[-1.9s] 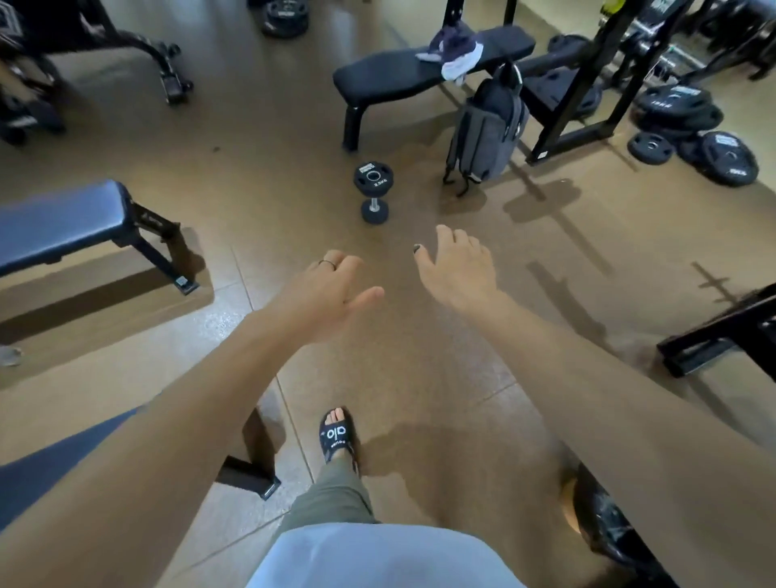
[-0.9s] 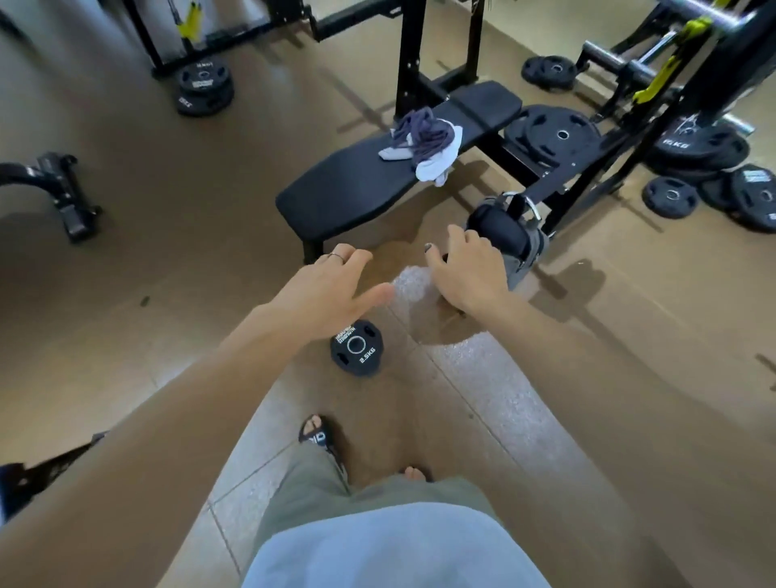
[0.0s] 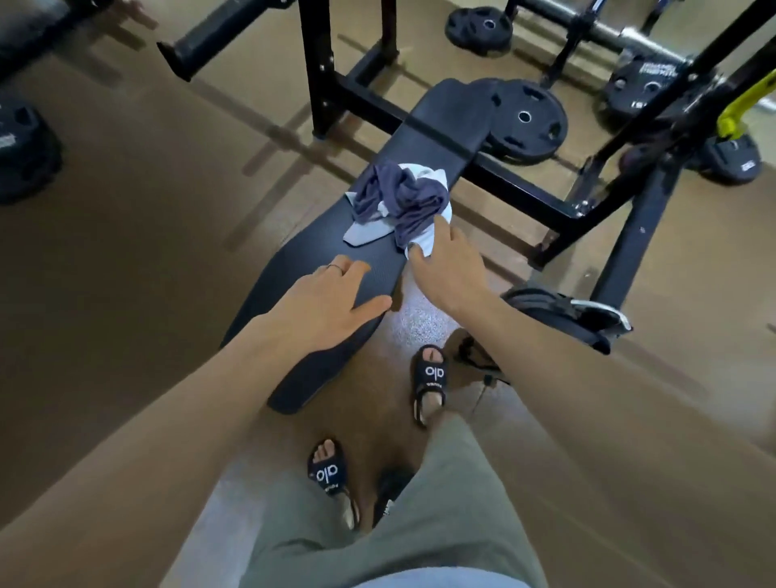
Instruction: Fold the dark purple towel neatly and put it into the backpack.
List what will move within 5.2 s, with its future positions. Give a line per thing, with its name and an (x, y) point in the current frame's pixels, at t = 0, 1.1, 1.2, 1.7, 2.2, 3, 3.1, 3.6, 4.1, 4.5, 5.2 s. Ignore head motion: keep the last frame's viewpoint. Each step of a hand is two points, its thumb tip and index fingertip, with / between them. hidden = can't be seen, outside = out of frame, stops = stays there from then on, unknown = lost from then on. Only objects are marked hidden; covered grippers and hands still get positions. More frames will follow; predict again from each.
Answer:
dark purple towel: (398, 198) (376, 214) (369, 231) (355, 313) (345, 330) (340, 361) (338, 355) (327, 355) (350, 327) (328, 314) (330, 335)
left hand: (388, 296)/(367, 263) (386, 258)/(359, 217) (386, 263)/(362, 222) (351, 301)/(347, 295) (322, 323)/(319, 318) (344, 352)/(332, 342) (339, 348)/(324, 340) (336, 325)/(322, 331) (308, 323)/(310, 329) (309, 296)/(305, 301) (313, 302)/(308, 304)
right hand: (416, 244)/(438, 217) (397, 219)/(398, 217) (384, 246)/(385, 240) (362, 330)/(353, 308) (373, 316)/(371, 320) (358, 349)/(348, 343) (362, 328)/(358, 332) (356, 336)/(335, 306) (372, 289)/(366, 291) (374, 316)/(370, 306) (336, 299)/(335, 296)

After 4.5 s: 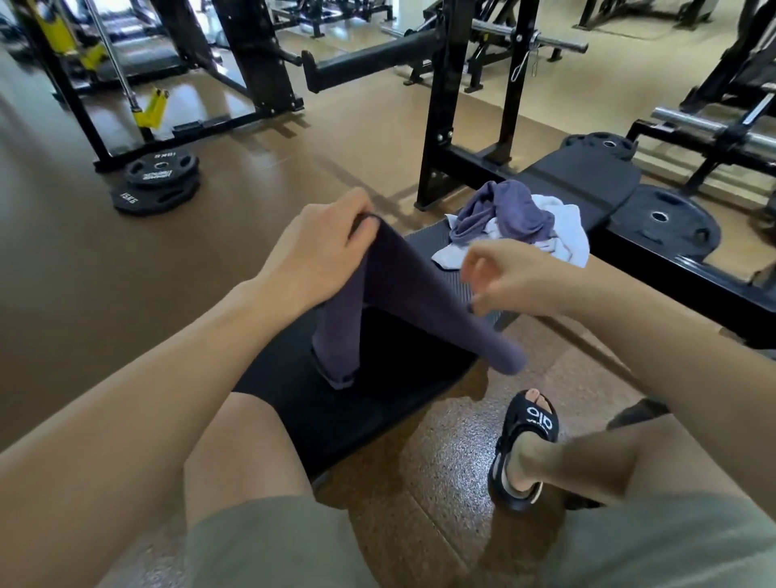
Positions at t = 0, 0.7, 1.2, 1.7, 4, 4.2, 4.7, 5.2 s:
dark purple towel: (394, 289) (384, 329) (367, 338) (387, 331) (372, 315) (372, 314) (384, 299) (356, 331)
left hand: (376, 215)/(366, 227) (379, 228)/(369, 230) (384, 226)/(375, 228) (373, 255)/(370, 262) (281, 267)/(285, 274) (290, 261)/(285, 268) (298, 250)/(288, 253) (350, 231)/(331, 219)
right hand: (470, 306)/(468, 284) (414, 256)/(414, 253) (392, 257)/(402, 258) (405, 223)/(389, 217) (478, 241)/(476, 244) (479, 241)/(482, 240) (517, 235)/(506, 238) (366, 254)/(355, 242)

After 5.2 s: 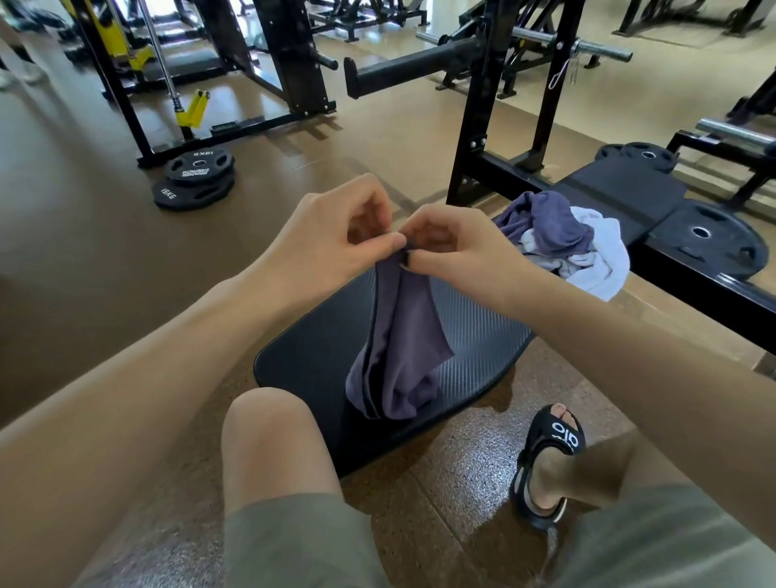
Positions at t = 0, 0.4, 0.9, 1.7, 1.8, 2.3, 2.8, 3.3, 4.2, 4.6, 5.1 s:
dark purple towel: (400, 339) (409, 329) (411, 322) (419, 311) (423, 306) (425, 309) (427, 294) (402, 268) (405, 281) (401, 271) (372, 224)
left hand: (400, 240)/(383, 228) (395, 246)/(395, 237) (388, 270)/(391, 250) (391, 290)/(379, 287) (390, 296)/(381, 294) (345, 308)/(336, 316) (323, 289)/(319, 293) (301, 219)/(296, 217) (284, 233)/(286, 226) (276, 220)/(292, 216) (250, 157)/(263, 151)
right hand: (412, 263)/(402, 251) (425, 256)/(412, 239) (425, 215)/(419, 216) (454, 187)/(448, 186) (461, 183)/(457, 180) (499, 185)/(489, 183) (539, 196)/(533, 194) (559, 187)/(542, 180) (546, 199)/(522, 196) (546, 197)/(527, 199) (473, 160)/(473, 152)

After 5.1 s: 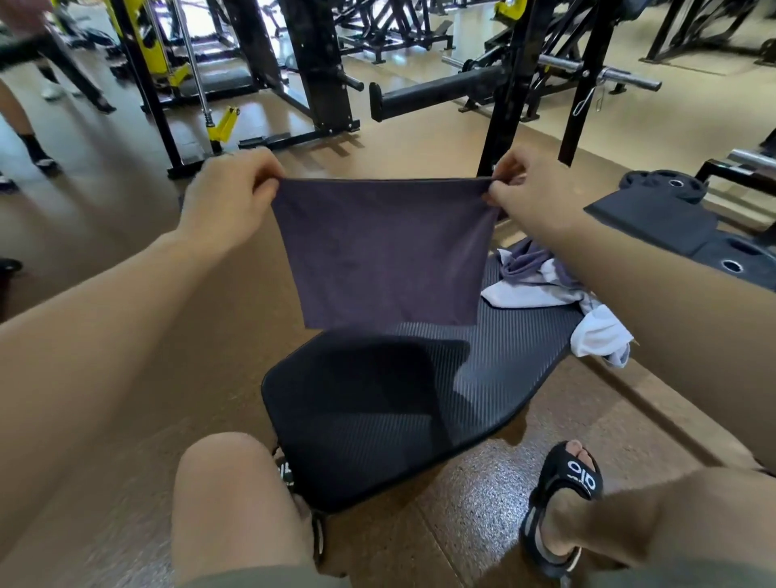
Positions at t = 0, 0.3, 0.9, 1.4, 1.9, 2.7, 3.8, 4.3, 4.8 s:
dark purple towel: (388, 252) (387, 311) (398, 378) (390, 375) (390, 375) (390, 375) (401, 376) (398, 372) (419, 365)
left hand: (271, 182)/(284, 177) (303, 358)/(308, 358) (334, 476)/(338, 474) (380, 420)/(373, 376) (371, 379)/(354, 339) (354, 373)/(329, 344) (311, 352)/(316, 342) (308, 339)/(312, 332) (329, 310)/(340, 311)
right hand: (495, 192)/(495, 184) (496, 322)/(495, 318) (514, 419)/(508, 416) (409, 406)/(407, 363) (390, 385)/(398, 345) (405, 320)/(414, 294) (342, 494)/(335, 484) (331, 482)/(326, 474) (427, 420)/(431, 417)

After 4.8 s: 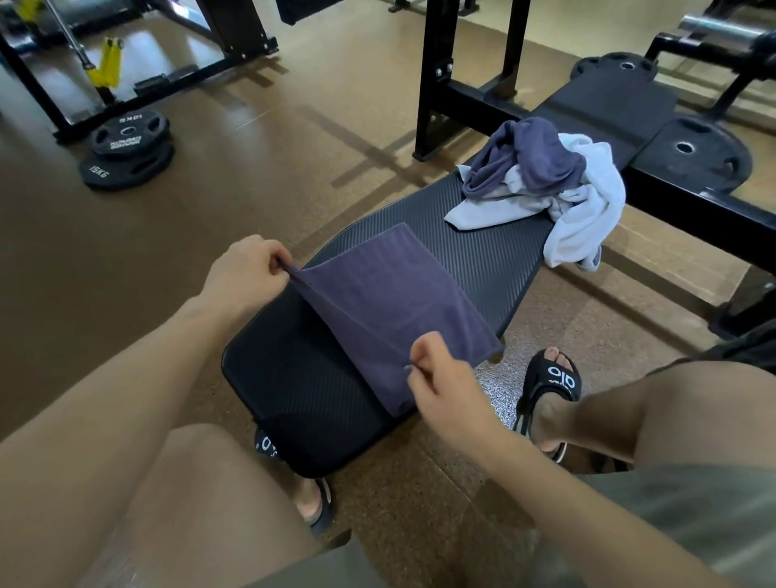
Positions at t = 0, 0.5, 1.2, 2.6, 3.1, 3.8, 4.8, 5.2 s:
dark purple towel: (390, 312) (421, 301) (429, 302) (437, 303) (431, 307) (423, 291) (415, 282) (415, 284)
left hand: (277, 267)/(291, 267) (389, 223)/(388, 224) (403, 223)/(401, 230) (436, 294)/(430, 266) (435, 424)/(448, 349) (414, 356)/(410, 356) (385, 322)/(379, 340) (390, 324)/(381, 341)
right hand: (410, 367)/(413, 364) (486, 337)/(480, 344) (496, 334)/(497, 351) (490, 339)/(503, 338) (488, 357)/(497, 306) (484, 331)/(473, 331) (462, 288)/(475, 300) (461, 296)/(479, 306)

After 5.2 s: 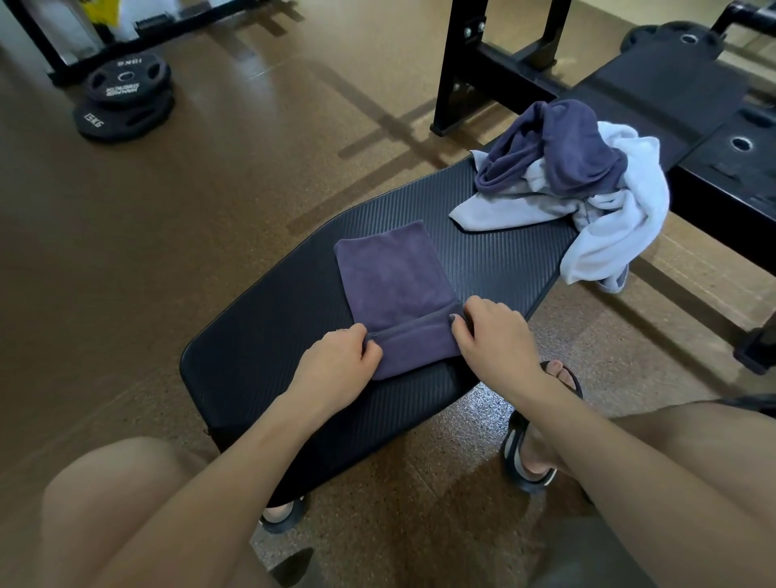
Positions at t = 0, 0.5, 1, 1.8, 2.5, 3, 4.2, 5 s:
dark purple towel: (399, 301) (394, 298) (395, 283) (391, 275) (392, 268) (392, 290) (444, 424) outside
left hand: (370, 339)/(357, 358) (387, 347)/(390, 346) (376, 334)/(370, 317) (364, 286)/(356, 267) (362, 291)/(355, 280) (353, 281)/(348, 284) (452, 453)/(449, 421) outside
right hand: (456, 313)/(475, 328) (449, 333)/(446, 322) (455, 307)/(443, 294) (431, 263)/(445, 260) (432, 274)/(420, 253) (423, 270)/(419, 260) (469, 441)/(460, 412) outside

